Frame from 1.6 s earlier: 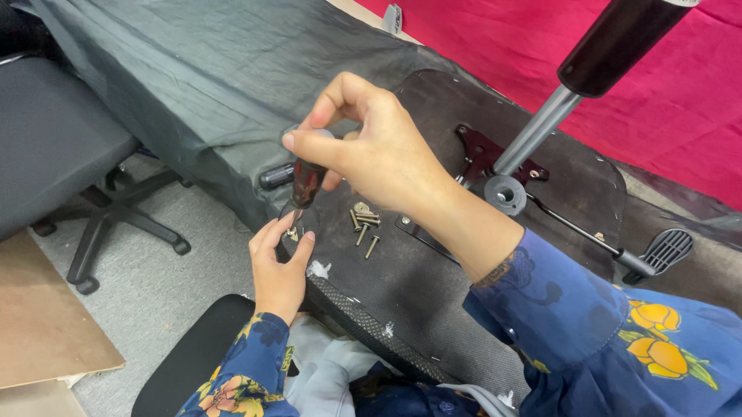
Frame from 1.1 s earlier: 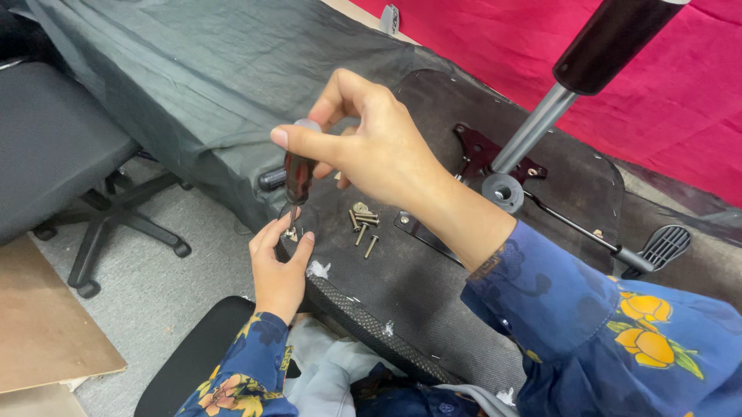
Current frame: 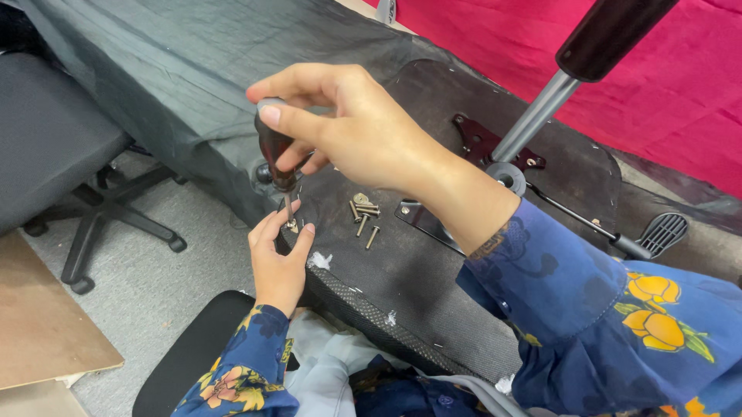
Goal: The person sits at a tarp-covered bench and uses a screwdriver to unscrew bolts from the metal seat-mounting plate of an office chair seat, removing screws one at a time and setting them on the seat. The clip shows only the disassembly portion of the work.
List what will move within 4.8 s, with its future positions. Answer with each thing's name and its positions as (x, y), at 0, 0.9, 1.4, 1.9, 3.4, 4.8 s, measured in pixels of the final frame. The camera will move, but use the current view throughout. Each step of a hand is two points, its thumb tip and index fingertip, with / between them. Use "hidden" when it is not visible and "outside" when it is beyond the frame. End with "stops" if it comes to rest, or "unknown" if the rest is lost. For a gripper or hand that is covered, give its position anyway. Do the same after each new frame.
red and black screwdriver: (281, 164) (303, 167) (286, 174) (292, 164) (310, 173) (322, 193)
left hand: (311, 233)/(297, 207) (311, 232)/(296, 208) (312, 233)/(298, 207) (312, 232)/(297, 208) (295, 226)/(294, 206) (295, 227)/(292, 207)
right hand: (263, 112)/(256, 98) (279, 112)/(322, 108) (260, 133)/(299, 127) (285, 104)/(271, 104) (282, 129)/(323, 124) (291, 154)/(312, 140)

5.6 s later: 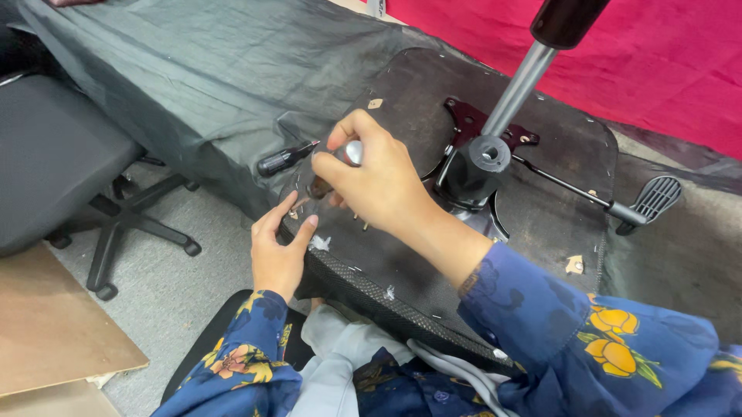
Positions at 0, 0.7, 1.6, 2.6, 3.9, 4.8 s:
red and black screwdriver: (323, 183) (432, 220) (382, 175) (362, 128) (311, 80) (311, 91)
metal screw: (348, 201) (348, 201) (341, 189) (334, 169) (316, 139) (318, 146)
left hand: (310, 223)/(292, 199) (337, 217)/(329, 197) (337, 190)/(338, 185) (329, 166)/(336, 167) (341, 167)/(345, 167) (342, 177)/(349, 175)
right hand: (318, 159)/(335, 152) (429, 205)/(405, 209) (381, 160)/(363, 158) (359, 140)/(374, 126) (320, 55)/(344, 43) (327, 55)/(350, 64)

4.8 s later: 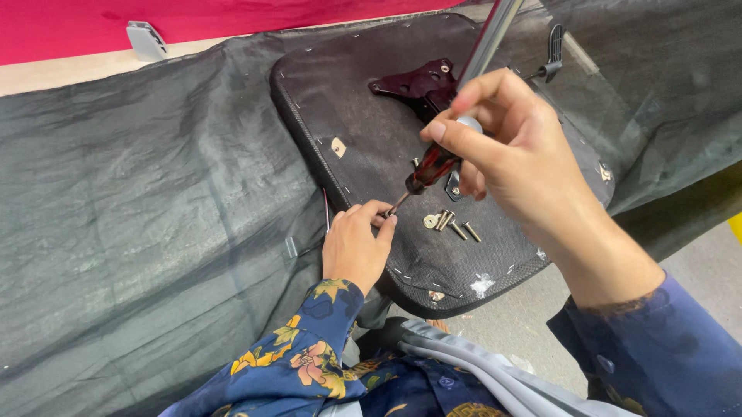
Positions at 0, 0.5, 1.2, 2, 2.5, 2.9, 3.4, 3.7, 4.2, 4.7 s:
right hand: (440, 118)/(454, 108) (452, 111)/(481, 110) (459, 104)/(444, 111) (442, 118)/(458, 111) (459, 117)/(444, 101) (460, 107)/(435, 104) (438, 133)/(432, 134) (452, 128)/(450, 124) (461, 111)/(439, 115) (432, 139)/(436, 128)

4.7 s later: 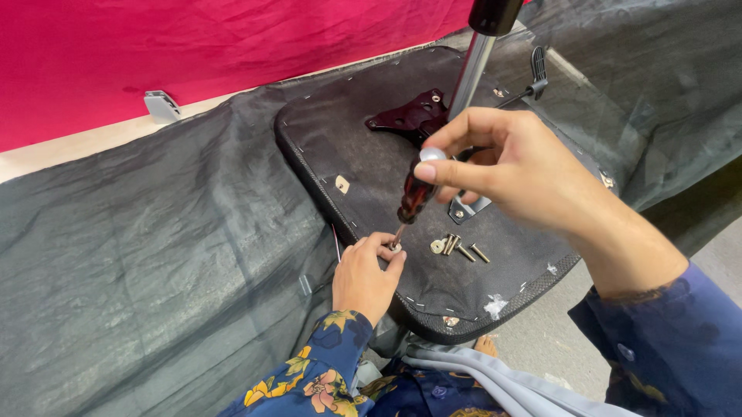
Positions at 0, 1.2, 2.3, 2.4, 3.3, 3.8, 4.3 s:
red and black screwdriver: (414, 197) (435, 196) (432, 192) (436, 196) (428, 199) (440, 211) (440, 201)
left hand: (402, 254)/(394, 243) (411, 265)/(394, 240) stops
right hand: (426, 171)/(430, 159) (449, 164)/(450, 155) (446, 156)/(440, 142) (442, 165)/(463, 155) (441, 166)/(422, 162) (434, 175)/(462, 174) (451, 173)/(472, 161)

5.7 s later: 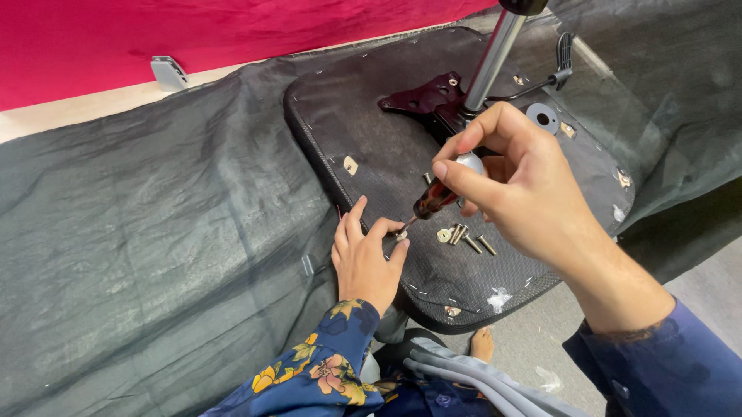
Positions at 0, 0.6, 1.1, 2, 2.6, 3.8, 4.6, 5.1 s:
red and black screwdriver: (434, 199) (439, 192) (443, 177) (441, 184) (439, 186) (443, 192) (447, 183) (440, 180)
right hand: (439, 167)/(466, 155) (449, 163)/(475, 152) (459, 142)/(460, 125) (452, 140)/(448, 141) (443, 157)/(455, 146) (454, 152)/(477, 148) (468, 129)/(455, 133) (454, 133)/(452, 130)

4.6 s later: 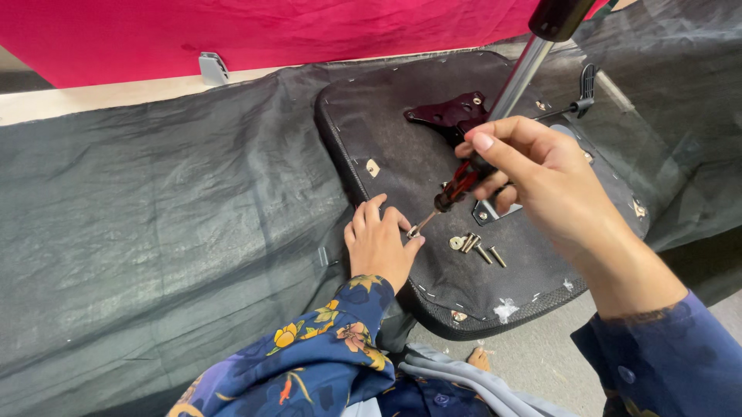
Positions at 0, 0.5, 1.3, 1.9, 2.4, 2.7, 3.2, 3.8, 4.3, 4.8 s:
red and black screwdriver: (457, 188) (451, 184) (448, 180) (453, 181) (461, 196) (457, 178) (449, 177) (446, 185) stops
right hand: (481, 137)/(469, 140) (468, 139)/(467, 137) (487, 139)/(465, 124) (492, 137)/(472, 125) (479, 156)/(487, 153) (494, 141)/(466, 121) (470, 138)/(453, 128) (460, 144)/(450, 153) (451, 149)/(477, 148) (457, 158)/(475, 149)

